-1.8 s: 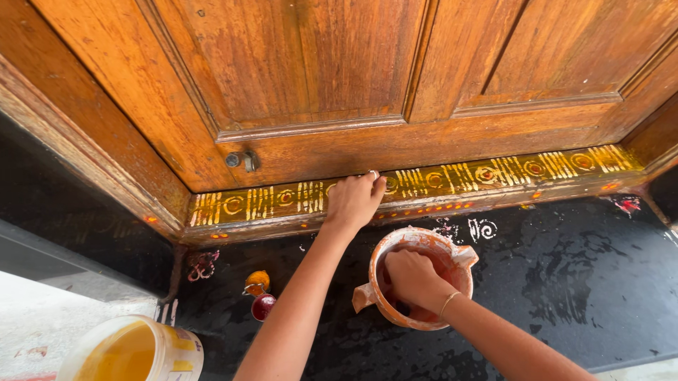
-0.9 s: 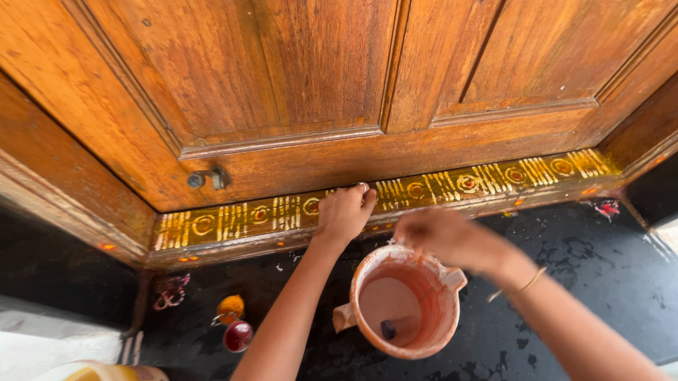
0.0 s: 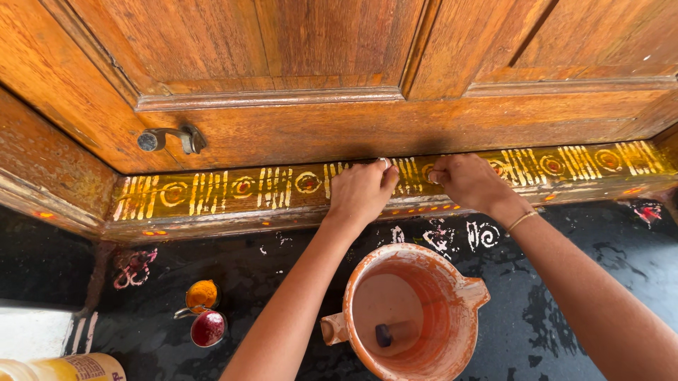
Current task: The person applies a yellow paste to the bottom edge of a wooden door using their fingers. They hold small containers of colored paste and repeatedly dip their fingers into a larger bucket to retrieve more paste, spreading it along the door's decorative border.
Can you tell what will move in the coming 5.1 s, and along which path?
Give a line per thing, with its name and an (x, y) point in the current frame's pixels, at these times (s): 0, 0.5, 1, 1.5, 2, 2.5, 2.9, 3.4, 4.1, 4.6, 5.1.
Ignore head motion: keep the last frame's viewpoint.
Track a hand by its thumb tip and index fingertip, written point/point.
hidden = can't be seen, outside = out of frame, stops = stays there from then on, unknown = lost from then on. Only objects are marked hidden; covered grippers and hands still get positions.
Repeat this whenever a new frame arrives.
left hand: (396, 170)/(388, 174) (393, 174)/(386, 178) (392, 173)/(384, 179) (390, 175)/(383, 182) (389, 176)/(383, 179) (389, 173)/(381, 177) (397, 174)/(386, 177) (348, 144)/(336, 159) outside outside outside
right hand: (432, 173)/(434, 176) (440, 159)/(446, 164) (423, 166)/(434, 176) (437, 158)/(455, 176) (428, 158)/(450, 176) (446, 214)/(448, 221) (401, 290)/(407, 285) (366, 309)/(364, 300) outside outside outside

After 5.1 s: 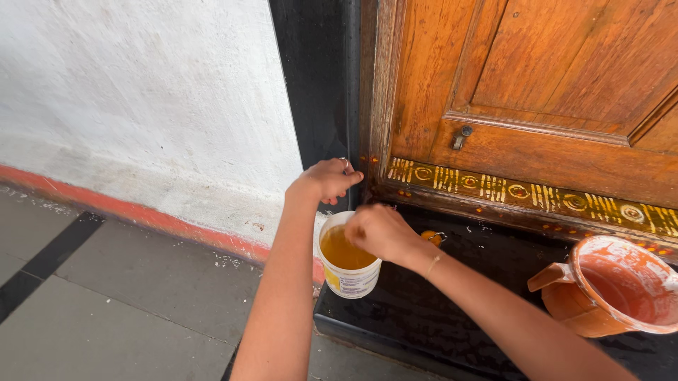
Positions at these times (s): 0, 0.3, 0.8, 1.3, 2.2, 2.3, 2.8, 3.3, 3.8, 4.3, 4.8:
small twin-cup metal holder with yellow and red paste: (431, 240) (431, 240) (431, 240) (431, 240) (431, 240) (433, 251) (476, 238) (556, 206) (580, 203) (596, 205) (601, 210)
left hand: (362, 175)/(349, 178) (362, 176)/(350, 178) (364, 176)/(351, 177) (397, 161)/(391, 166) (442, 251)/(426, 230) (435, 251)/(423, 229) (472, 227)/(464, 220) (557, 188)/(556, 180) (590, 185)/(585, 179) (600, 189)/(591, 186) (601, 193)/(592, 192)
right hand: (356, 238)/(354, 238) (353, 244)/(350, 243) (351, 250)/(351, 250) (363, 250)/(364, 245) (612, 259)/(600, 249) (610, 261)/(606, 253) (583, 222)/(583, 222) (575, 202)/(579, 178) (583, 206)/(584, 179) outside (663, 230)/(663, 205)

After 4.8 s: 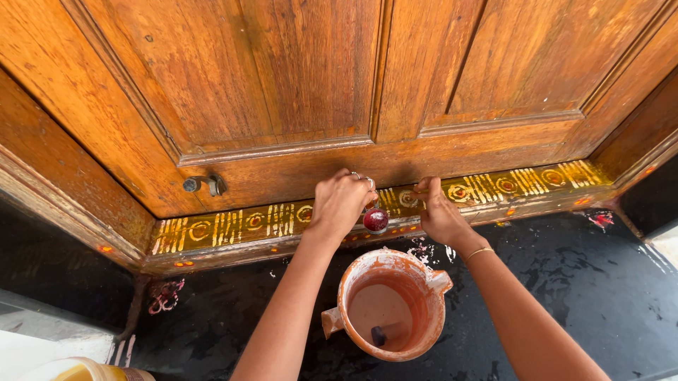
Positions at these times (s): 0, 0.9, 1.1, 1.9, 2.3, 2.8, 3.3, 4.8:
small twin-cup metal holder with yellow and red paste: (374, 214) (367, 215) (362, 215) (359, 212) (358, 213) (358, 213) (367, 208) (386, 326)
left hand: (370, 196)/(364, 196) (358, 193)/(352, 195) (352, 192)/(350, 195) (347, 191)/(344, 193) (349, 193)/(346, 196) (349, 194)/(346, 196) (368, 187)/(362, 184) (382, 304)/(383, 290)
right hand: (431, 210)/(423, 187) (433, 188)/(426, 169) (399, 198)/(389, 183) (397, 193)/(395, 177) (431, 202)/(432, 186) (424, 211)/(417, 194) (438, 193)/(437, 177) (400, 207)/(388, 188)

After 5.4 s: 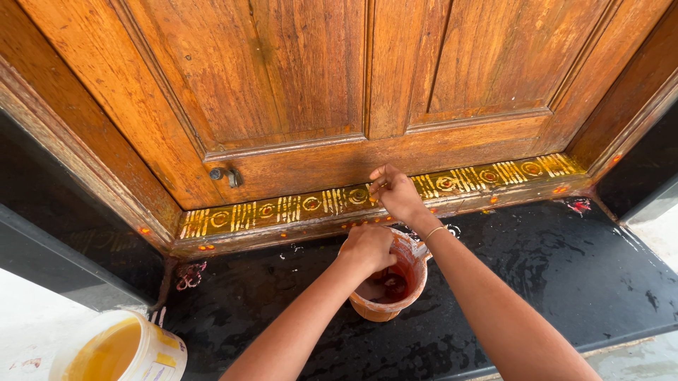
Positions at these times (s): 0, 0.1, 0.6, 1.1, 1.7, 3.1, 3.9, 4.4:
left hand: (393, 261)/(379, 251) (394, 259)/(379, 251) (248, 217)/(239, 233) (72, 298)/(61, 314) (92, 304)/(77, 310) (102, 286)/(93, 296) (99, 287)/(103, 292) outside
right hand: (385, 192)/(372, 179) (382, 190)/(371, 178) (306, 172)/(296, 158) (122, 338)/(106, 345) (157, 334)/(140, 336) (120, 343)/(109, 347) (58, 331)/(53, 330) outside

